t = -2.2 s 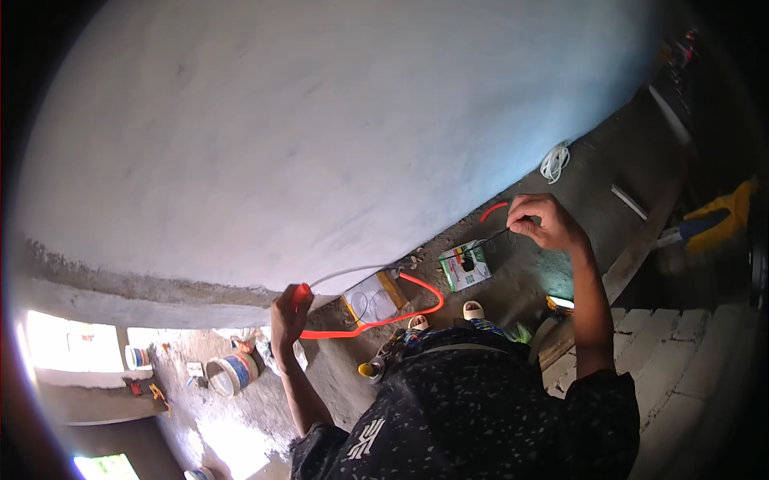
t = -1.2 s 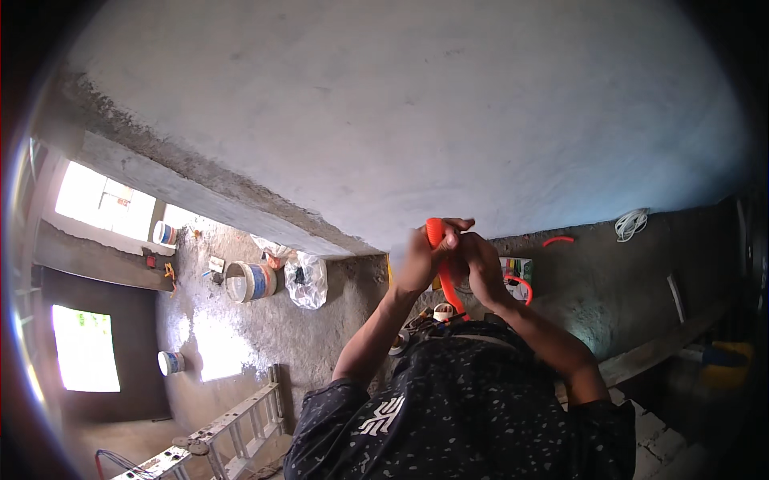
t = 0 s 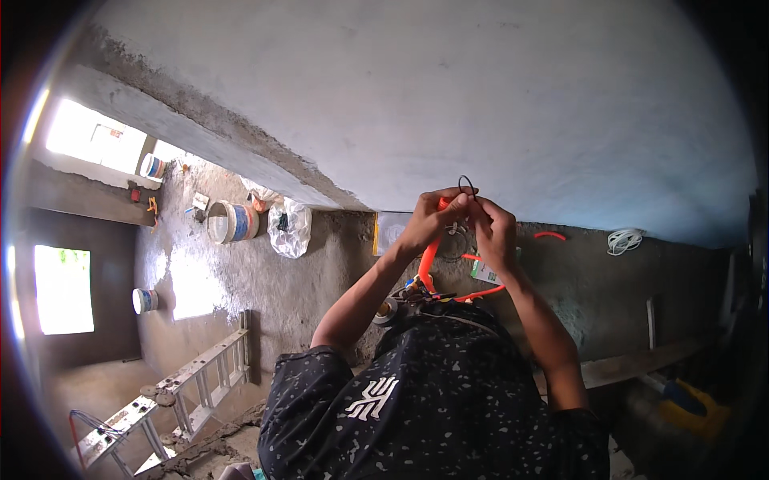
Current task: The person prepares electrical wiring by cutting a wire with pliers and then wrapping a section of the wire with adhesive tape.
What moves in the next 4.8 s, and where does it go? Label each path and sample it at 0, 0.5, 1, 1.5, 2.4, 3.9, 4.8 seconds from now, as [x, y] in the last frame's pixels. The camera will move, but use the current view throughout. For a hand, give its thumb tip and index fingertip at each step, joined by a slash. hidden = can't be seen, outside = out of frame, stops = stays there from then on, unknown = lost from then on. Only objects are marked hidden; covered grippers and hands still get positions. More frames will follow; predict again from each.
orange flexible conduit: [427, 274] [424, 277] [412, 280] [391, 272] [362, 302] [407, 279] [403, 282]
black electrical wire: [466, 190] [465, 193] [480, 218] [414, 204] [396, 286] [400, 252] [405, 260]
yellow-handled pliers: hidden hidden hidden hidden hidden [467, 245] [447, 244]
left hand: [461, 196]/[469, 196] [462, 197]/[467, 196] [477, 218]/[482, 219] [411, 212]/[411, 194] [392, 302]/[399, 293] [396, 260]/[399, 248] [402, 272]/[408, 262]
right hand: [472, 204]/[467, 201] [469, 203]/[489, 195] [485, 202]/[487, 204] [436, 270]/[432, 267] [420, 294]/[416, 295] [459, 249]/[462, 239] [468, 251]/[458, 240]

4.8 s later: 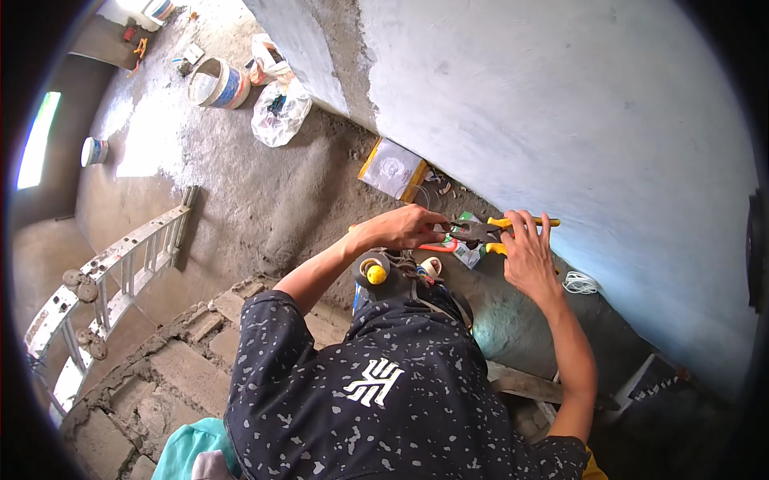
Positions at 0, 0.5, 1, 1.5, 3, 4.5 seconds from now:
orange flexible conduit: [435, 248] [438, 248] [441, 247] [436, 218] [352, 231] [366, 240]
black electrical wire: [448, 227] [445, 234] [446, 234] [443, 237] [395, 219] [441, 149]
yellow-handled pliers: [495, 233] [491, 237] [493, 237] [490, 239] [399, 251] hidden
left hand: [442, 239]/[447, 229] [442, 241]/[444, 236] [443, 237]/[431, 246] [438, 239]/[432, 249] [392, 230]/[392, 227] [422, 154]/[425, 165]
right hand: [513, 252]/[508, 236] [515, 254]/[505, 239] [514, 245]/[510, 238] [512, 250]/[507, 242] [414, 259]/[398, 238] [392, 272]/[390, 248]

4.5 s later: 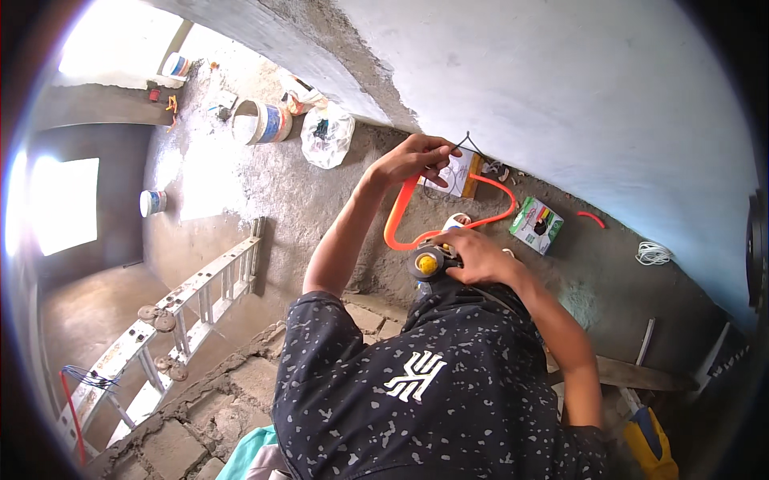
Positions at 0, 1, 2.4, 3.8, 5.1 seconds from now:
orange flexible conduit: [415, 244] [422, 241] [473, 235] [531, 212] [512, 193]
black electrical wire: [466, 142] [475, 179] [489, 201] [495, 205] [499, 196]
black adhesive tape roll: [427, 263] [450, 240] [494, 219] [488, 220] [500, 215]
left hand: [448, 151]/[456, 161] [468, 187]/[475, 183] [488, 208]/[484, 206] [474, 210]/[480, 203] [491, 212]/[485, 216]
right hand: [446, 270]/[440, 247] [474, 253]/[455, 240] [501, 234]/[495, 228] [493, 216]/[487, 228] [494, 227]/[493, 191]

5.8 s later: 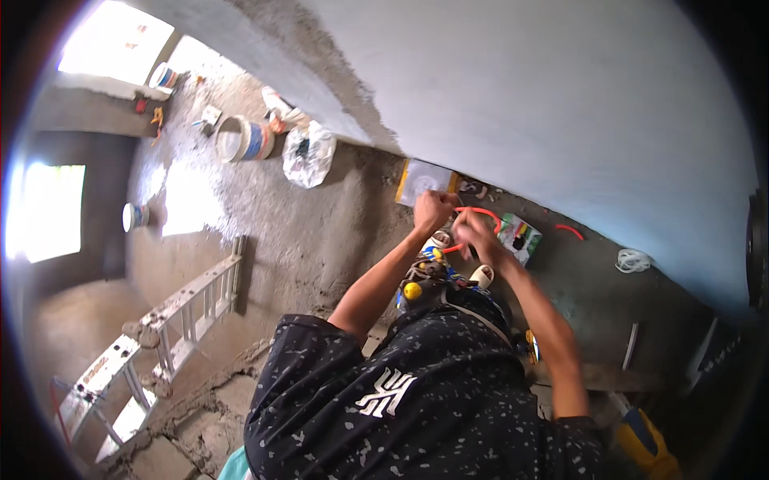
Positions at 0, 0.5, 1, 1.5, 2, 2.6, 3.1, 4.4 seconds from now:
orange flexible conduit: [454, 248] [448, 249] [453, 250] [457, 248] [461, 260] [459, 250] [460, 252] [483, 254]
black electrical wire: [458, 202] [464, 175] [469, 216] [476, 217] [497, 218] [510, 217] [500, 204] [515, 222]
black adhesive tape roll: [466, 247] [402, 293] [410, 292] stops
left hand: [451, 197]/[446, 204] [445, 185]/[451, 207] [462, 236]/[454, 229] [453, 218]/[458, 240] [472, 214]/[468, 211] [492, 227]/[490, 228] [514, 189]/[506, 188] [510, 201]/[512, 187]
right hand: [458, 245]/[456, 240] [415, 323]/[389, 297] [477, 218]/[476, 205] [510, 202]/[505, 193] [529, 204]/[525, 199] [529, 203]/[525, 197] [497, 217]/[506, 205] [510, 230]/[522, 214]

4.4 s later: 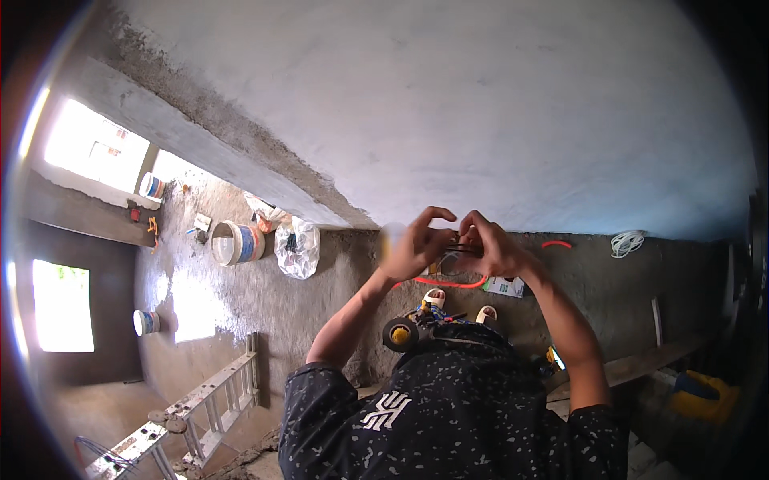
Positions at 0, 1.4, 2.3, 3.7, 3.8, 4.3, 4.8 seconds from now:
orange flexible conduit: [439, 283] [428, 300] [429, 288] [461, 319] [475, 322] [501, 350] [464, 311]
black electrical wire: [459, 248] [456, 254] [422, 222] [511, 257] [518, 262] [495, 252] [482, 202]
left hand: [445, 232]/[447, 220] [431, 253]/[411, 275] [395, 217]/[400, 200] [474, 266]/[478, 252] [488, 268]/[479, 272] [482, 249]/[460, 276] [427, 222]/[435, 256]
right hand: [459, 257]/[466, 240] [479, 253]/[478, 253] [468, 241]/[466, 222] [541, 266]/[541, 254] [548, 263]/[551, 257] [510, 267]/[513, 259] [515, 204]/[511, 204]

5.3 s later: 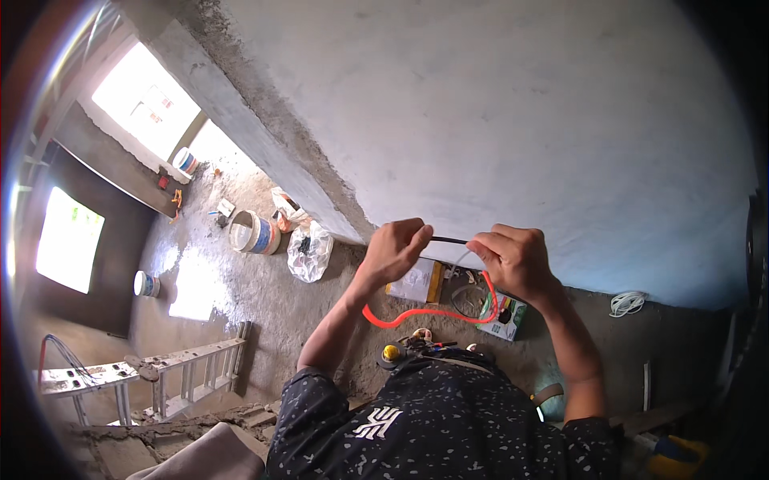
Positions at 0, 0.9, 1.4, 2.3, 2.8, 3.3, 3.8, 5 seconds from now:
orange flexible conduit: [421, 312] [442, 308] [393, 325] [411, 316] [415, 367] [392, 332] [420, 290] [408, 305]
black electrical wire: [449, 240] [457, 224] [446, 147] [429, 265] [446, 275] [413, 241] [417, 225] [425, 229]
left hand: [441, 232]/[422, 249] [437, 231]/[420, 252] [391, 160]/[405, 173] [423, 214]/[410, 233] [423, 228]/[405, 249] [400, 230]/[391, 247] [403, 220]/[389, 243] [414, 206]/[400, 243]
right hand: [468, 248]/[476, 247] [453, 248]/[456, 240] [479, 148]/[492, 149] [423, 229]/[431, 220] [437, 244]/[447, 234] [421, 242]/[431, 237] [433, 239]/[439, 233] [430, 238]/[435, 233]

